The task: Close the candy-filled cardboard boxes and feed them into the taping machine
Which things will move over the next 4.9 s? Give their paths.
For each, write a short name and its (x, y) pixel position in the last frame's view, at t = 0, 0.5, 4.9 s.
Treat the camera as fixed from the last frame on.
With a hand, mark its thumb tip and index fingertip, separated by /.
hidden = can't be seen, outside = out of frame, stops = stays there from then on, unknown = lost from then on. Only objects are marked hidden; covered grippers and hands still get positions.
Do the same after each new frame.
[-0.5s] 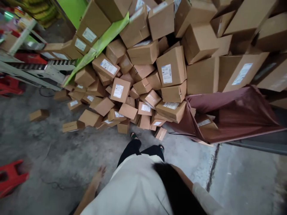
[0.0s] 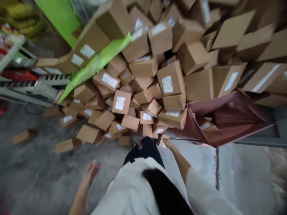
left hand: (94, 162)/(100, 165) (135, 96)/(129, 92) (146, 79)/(144, 64)
right hand: (159, 138)/(160, 139) (172, 104)/(169, 101) outside

